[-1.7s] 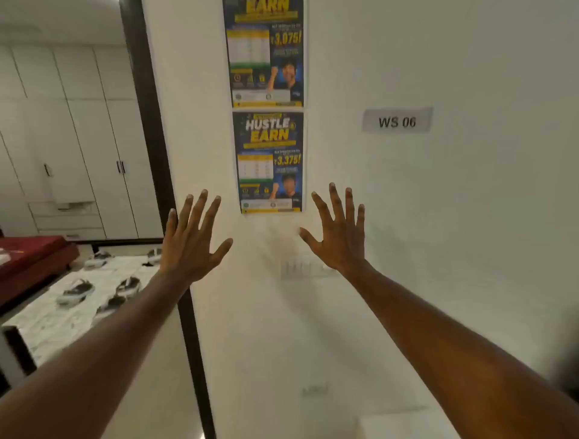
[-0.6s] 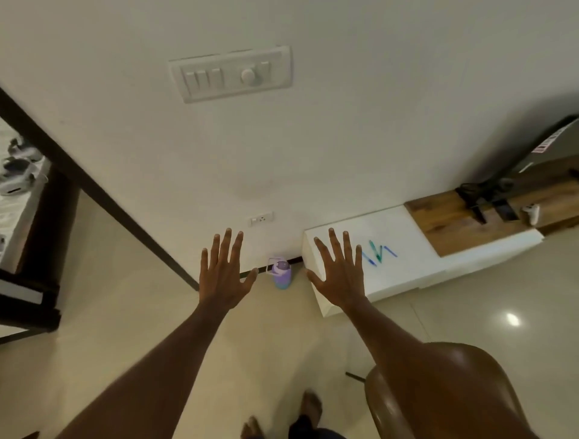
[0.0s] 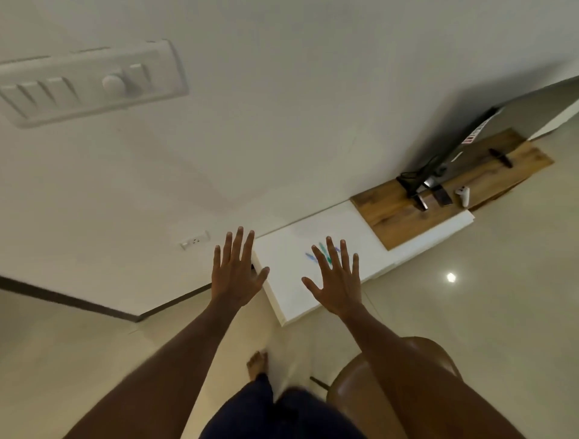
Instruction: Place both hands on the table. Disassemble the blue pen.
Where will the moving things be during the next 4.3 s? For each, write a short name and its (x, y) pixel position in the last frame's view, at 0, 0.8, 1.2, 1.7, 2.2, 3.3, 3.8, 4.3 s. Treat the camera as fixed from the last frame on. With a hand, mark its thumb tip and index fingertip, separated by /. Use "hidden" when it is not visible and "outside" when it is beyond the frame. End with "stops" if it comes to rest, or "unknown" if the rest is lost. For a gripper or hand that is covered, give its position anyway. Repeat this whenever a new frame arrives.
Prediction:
blue mechanical pen: (312, 258) (312, 258) (312, 258) (312, 258) (312, 258) (312, 258) (312, 266) (318, 274)
left hand: (268, 269)/(249, 233) (315, 249)/(290, 233) (324, 260)/(303, 248) (321, 267)/(301, 253) (333, 268)/(313, 252) (316, 275)/(310, 277) (310, 260)/(309, 261) (320, 263)/(319, 265)
right hand: (305, 276)/(319, 245) (338, 239)/(340, 217) (340, 248)/(339, 230) (340, 250)/(340, 234) (351, 250)/(350, 233) (326, 262)/(325, 259) (317, 269)/(317, 266) (316, 257)/(316, 258)

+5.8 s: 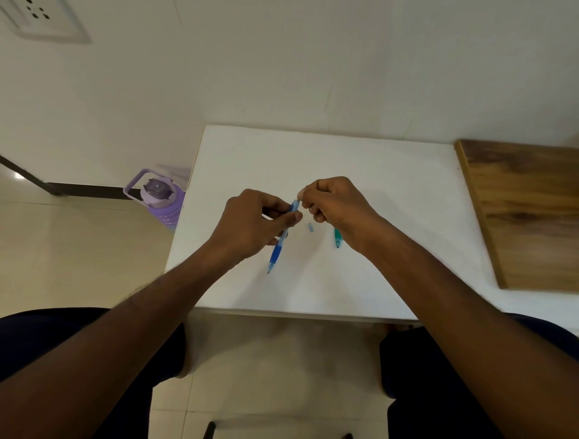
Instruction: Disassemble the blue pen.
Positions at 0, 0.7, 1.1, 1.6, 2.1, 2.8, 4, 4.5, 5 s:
blue mechanical pen: (283, 236) (278, 247) (280, 254) (277, 254) stops
blue translucent lead case: (382, 237) (382, 237) (382, 237) (382, 237) hidden hidden (294, 250) (292, 229) (303, 201)
tiny eraser plug: (299, 198) (316, 223) stops
bright blue lead case cap: hidden hidden hidden hidden hidden hidden (313, 206) (312, 261) (311, 259)
left hand: (299, 212)/(291, 210) (291, 222)/(279, 219) (288, 230)/(272, 224) (286, 230)/(267, 221) (274, 204)/(253, 197) (278, 205)/(261, 200) (304, 231)/(299, 229) (290, 206)/(288, 205) (282, 177)/(292, 189)
right hand: (303, 193)/(299, 202) (322, 219)/(325, 224) (339, 190)/(337, 195) (350, 210)/(355, 206) (341, 220)/(356, 206) (343, 215)/(353, 206) (313, 206)/(311, 205) (308, 256)/(314, 251) (298, 203)/(303, 201)

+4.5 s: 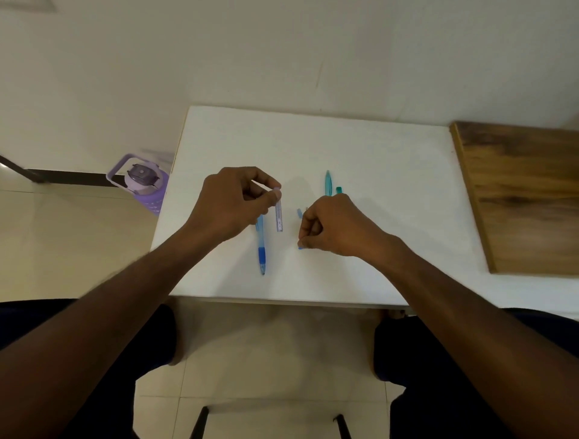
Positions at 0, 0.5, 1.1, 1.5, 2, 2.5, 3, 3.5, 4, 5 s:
blue mechanical pen: (261, 243) (261, 243) (261, 243) (261, 243) (261, 243) (261, 243) (261, 243) (261, 243) (261, 243) (279, 213)
blue translucent lead case: (279, 214) (291, 184) (295, 198) (300, 204) (323, 178) (314, 187) (296, 186) (297, 208) (323, 262) (324, 261)
thin pencil lead: hidden hidden hidden hidden (288, 169) (285, 182) (283, 178) (278, 173) (285, 211) hidden
left hand: (278, 189)/(276, 189) (268, 158)/(279, 172) (217, 154)/(297, 151) (211, 152)/(290, 145) (259, 158)/(273, 171) (273, 171)/(275, 173) (274, 158)/(271, 163) (272, 150)/(269, 151) (286, 186)/(278, 185) (283, 215)/(271, 216)
right hand: (298, 242)/(304, 236) (285, 186)/(291, 183) (280, 208)/(277, 195) (280, 207)/(284, 195) (305, 173)/(307, 169) (294, 185)/(297, 181) (293, 186)/(295, 177) (291, 196)/(296, 193) (305, 237)/(319, 231) (315, 187)/(315, 188)

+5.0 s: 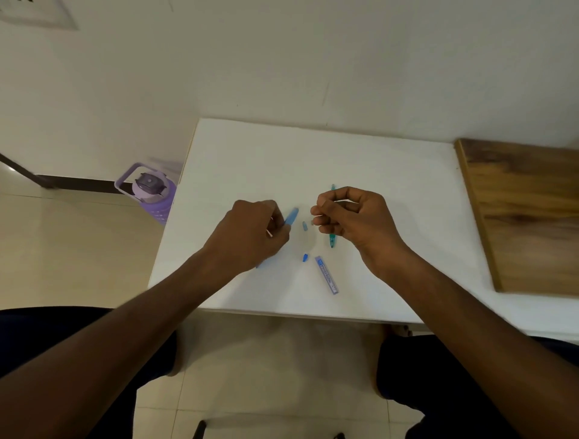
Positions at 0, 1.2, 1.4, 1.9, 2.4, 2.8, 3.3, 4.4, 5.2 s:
blue mechanical pen: (284, 226) (300, 220) (299, 214) (272, 193) (271, 196) (284, 205) (288, 206) (289, 210) (283, 213)
light blue pen end cap: (305, 226) (305, 226) (305, 226) (305, 226) (305, 226) (305, 226) (305, 226) (305, 226) (308, 182)
tiny eraser plug: (312, 223) (312, 223) (312, 223) (312, 223) (312, 223) (307, 183) (306, 188) (306, 194) (299, 178)
left hand: (288, 228)/(276, 228) (302, 224)/(295, 216) (305, 216)/(296, 207) (274, 189)/(265, 182) (274, 192)/(266, 180) (285, 207)/(283, 196) (288, 207)/(286, 194) (287, 206)/(287, 196) (291, 204)/(286, 195)
right hand: (321, 202)/(320, 202) (321, 193)/(321, 196) (314, 185)/(314, 184) (317, 199)/(316, 198) (311, 219)/(312, 216) (314, 173)/(311, 177) (313, 184)/(310, 188) (311, 191)/(311, 194) (312, 179)/(312, 175)

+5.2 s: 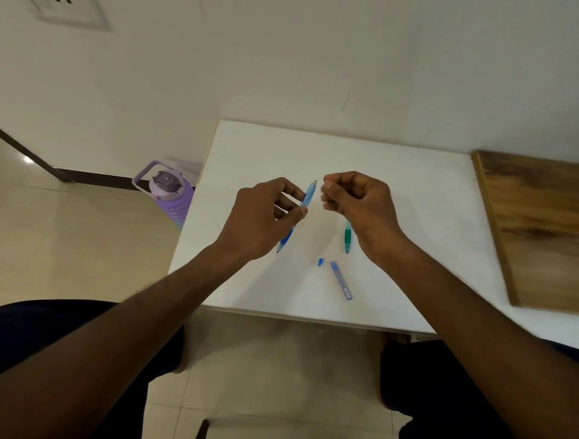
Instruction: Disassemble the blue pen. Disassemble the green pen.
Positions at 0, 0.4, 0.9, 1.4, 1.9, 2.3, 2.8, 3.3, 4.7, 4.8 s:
blue mechanical pen: (298, 216) (306, 212) (307, 212) (300, 232) (304, 250) stops
blue translucent lead case: (341, 281) (341, 281) (341, 281) (341, 281) (343, 280) (342, 263) (337, 238) (350, 237) (434, 220) (434, 220)
light blue pen end cap: (324, 186) (322, 186) (317, 198) (301, 203) (302, 209) (302, 209) hidden hidden hidden hidden
bright blue lead case cap: (320, 262) (320, 262) (320, 262) (320, 262) (320, 262) (318, 259) (319, 226) (327, 228) (415, 211) (415, 211)
left hand: (306, 208)/(301, 199) (308, 211)/(306, 203) (306, 213)/(304, 206) (299, 225)/(288, 221) (325, 251)/(315, 238) (322, 257)/(320, 248) (319, 222)/(318, 217) (323, 222)/(322, 217) (318, 228)/(314, 225) (319, 227)/(315, 225)
right hand: (328, 184)/(327, 180) (328, 186)/(328, 181) (321, 197)/(321, 194) (349, 232)/(354, 232) (323, 271)/(345, 265) (330, 260)/(346, 261) (318, 236)/(329, 231) (326, 231)/(335, 228) (358, 222)/(361, 219) (362, 222)/(367, 218)

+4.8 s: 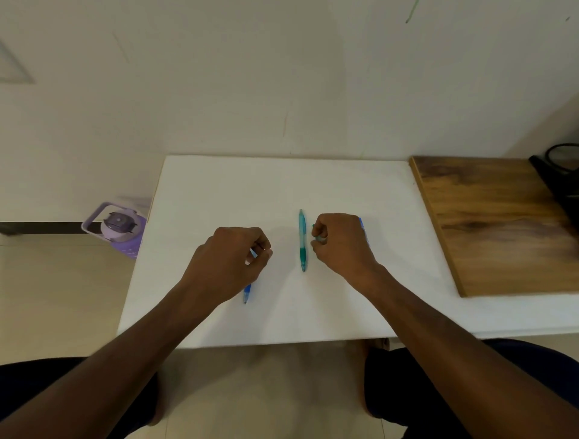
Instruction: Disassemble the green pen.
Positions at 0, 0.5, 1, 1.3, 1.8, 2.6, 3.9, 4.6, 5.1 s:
green mechanical pen: (303, 240) (303, 240) (297, 242) (277, 244) (288, 260) (314, 251) (305, 271) (293, 276) (293, 276)
green translucent lead case: (318, 237) (323, 246) (327, 239) (329, 234) (333, 226) (333, 226) (333, 226) (335, 238) (293, 237)
light green pen end cap: (301, 211) (301, 211) (299, 211) (267, 210) (269, 226) (274, 255) stops
tiny eraser plug: hidden hidden hidden hidden hidden (293, 220) (274, 236) (273, 236) hidden
left hand: (270, 250)/(266, 248) (269, 249)/(267, 249) (267, 247)/(262, 247) (262, 232)/(260, 229) (266, 216)/(266, 219) (282, 228)/(274, 234) (273, 228)/(264, 227) (250, 225)/(246, 226) (277, 229)/(274, 228)
right hand: (314, 238)/(318, 234) (316, 244)/(322, 232) (292, 238)/(306, 228) (280, 247)/(283, 235) (287, 265)/(288, 256) (308, 260)/(314, 253) (298, 272)/(306, 264) (332, 230)/(338, 230) (289, 241)/(295, 234)

